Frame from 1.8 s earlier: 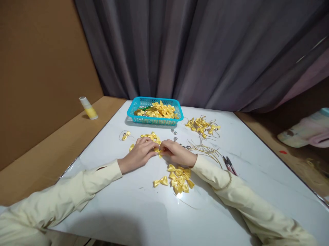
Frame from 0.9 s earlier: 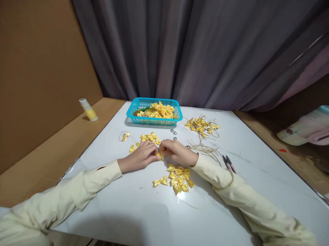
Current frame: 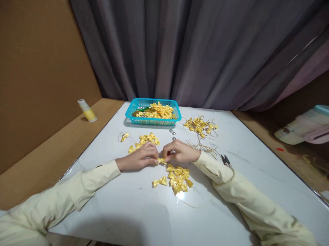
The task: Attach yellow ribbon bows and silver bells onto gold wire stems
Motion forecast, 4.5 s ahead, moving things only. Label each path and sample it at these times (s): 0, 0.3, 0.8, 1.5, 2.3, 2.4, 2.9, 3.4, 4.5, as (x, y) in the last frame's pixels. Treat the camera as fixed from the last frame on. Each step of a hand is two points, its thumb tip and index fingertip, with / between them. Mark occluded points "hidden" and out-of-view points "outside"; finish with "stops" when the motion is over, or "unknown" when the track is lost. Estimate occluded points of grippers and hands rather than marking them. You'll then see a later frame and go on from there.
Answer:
yellow ribbon bow: (162, 161) (161, 160) (161, 162) (164, 169) stops
yellow ribbon bow: hidden hidden hidden hidden (152, 144) (155, 146) (158, 151) (162, 159) (163, 161)
left hand: (160, 161)/(156, 164) (159, 156)/(155, 161) (159, 154)/(154, 163) (153, 145)/(153, 151) (152, 150)/(153, 143) (153, 151)/(155, 146) (155, 149)/(157, 147) (156, 157)/(158, 157) (159, 158)/(156, 162)
right hand: (164, 160)/(168, 162) (164, 160)/(168, 159) (163, 163)/(169, 160) (169, 173)/(169, 166) (158, 143)/(157, 145) (159, 146)/(158, 147) (161, 154)/(162, 153) (163, 160)/(165, 159) (166, 161)/(171, 160)

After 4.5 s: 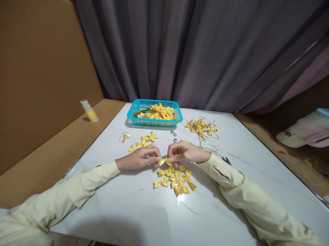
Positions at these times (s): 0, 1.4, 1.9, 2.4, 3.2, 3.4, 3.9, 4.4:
yellow ribbon bow: hidden (154, 137) (157, 129) (181, 122) (184, 148) (180, 150) (175, 155) (175, 155)
left hand: (160, 159)/(158, 163) (153, 134)/(150, 131) (158, 129)/(156, 133) (183, 128)/(183, 133) (185, 148)/(182, 145) (178, 151)/(176, 150) (176, 153)/(171, 153) (177, 152)/(174, 155)
right hand: (168, 163)/(173, 161) (166, 149)/(169, 146) (205, 148)/(201, 147) (180, 120)/(181, 124) (187, 147)/(189, 147) (181, 150)/(183, 150) (176, 155)/(179, 153) (174, 157)/(179, 154)

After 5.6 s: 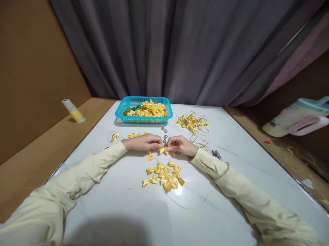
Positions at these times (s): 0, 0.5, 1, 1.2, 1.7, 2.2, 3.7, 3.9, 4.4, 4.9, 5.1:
yellow ribbon bow: (164, 150) (164, 151) (162, 153) (162, 153) (157, 150) stops
yellow ribbon bow: hidden hidden hidden hidden hidden (140, 146) (160, 149) (160, 149) (162, 150) (164, 147) (164, 145)
left hand: (162, 147)/(160, 150) (160, 148)/(158, 151) (163, 151)/(158, 152) (163, 151)/(157, 153) (156, 146)/(154, 145) (134, 147)/(139, 146) (161, 149)/(157, 148) (159, 149)/(157, 150) (161, 149)/(159, 151) (161, 149)/(158, 149) (162, 144)/(161, 146)
right hand: (165, 151)/(170, 149) (166, 152)/(170, 151) (164, 149)/(167, 149) (164, 150)/(168, 151) (162, 147)/(165, 148) (162, 147)/(164, 149) (162, 151)/(164, 146) (161, 152)/(165, 148) (162, 151)/(167, 149) (167, 148)/(170, 145) (168, 144)/(170, 142)

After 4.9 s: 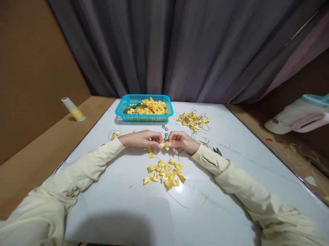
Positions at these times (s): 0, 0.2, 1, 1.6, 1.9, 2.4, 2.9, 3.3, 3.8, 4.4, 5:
yellow ribbon bow: (165, 146) (165, 143) (162, 149) (162, 146) (161, 146) (163, 149) (160, 149) (159, 153) stops
yellow ribbon bow: hidden hidden hidden hidden hidden hidden hidden (142, 135) (145, 134) (163, 146) (164, 145)
left hand: (162, 147)/(159, 147) (163, 142)/(162, 144) (161, 143)/(156, 148) (163, 143)/(157, 146) (164, 141)/(158, 144) (162, 146)/(156, 148) (161, 143)/(155, 149) (149, 133)/(148, 135) (148, 134)/(144, 133) (163, 146)/(166, 147) (162, 143)/(164, 145)
right hand: (168, 146)/(172, 143) (169, 142)/(171, 140) (166, 150)/(170, 148) (166, 145)/(168, 144) (166, 146)/(168, 146) (166, 149)/(171, 149) (165, 151)/(167, 150) (163, 151)/(164, 148) (163, 144)/(162, 141) (169, 141)/(164, 136) (166, 142)/(165, 138)

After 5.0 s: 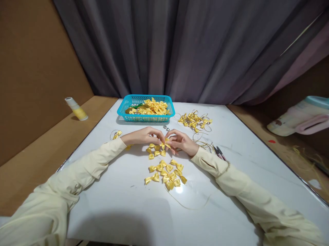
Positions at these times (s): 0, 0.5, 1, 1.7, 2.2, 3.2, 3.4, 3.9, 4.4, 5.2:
right hand: (167, 142)/(166, 138) (167, 143)/(168, 139) (165, 145)/(167, 141) (167, 142)/(165, 142) (168, 143)/(165, 142) (165, 144)/(167, 145) (165, 143)/(167, 144) (166, 139)/(169, 140) (166, 143)/(171, 143) (165, 145)/(170, 146)

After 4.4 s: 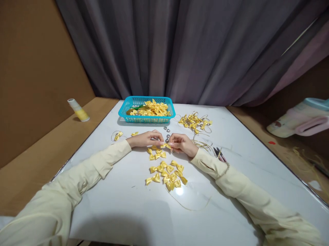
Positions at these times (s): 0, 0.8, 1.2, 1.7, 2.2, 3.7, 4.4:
yellow ribbon bow: (135, 135) (135, 135) (135, 135) (135, 135) hidden (161, 139) (164, 145)
left hand: (163, 144)/(161, 145) (165, 141)/(160, 146) (164, 143)/(159, 150) (166, 138)/(161, 144) (162, 138)/(157, 144) (164, 134)/(166, 136) (165, 141)/(164, 141)
right hand: (167, 144)/(172, 144) (165, 146)/(170, 146) (166, 150)/(172, 149) (167, 141)/(171, 143) (167, 142)/(169, 141) (168, 141)/(163, 139) (166, 144)/(168, 143)

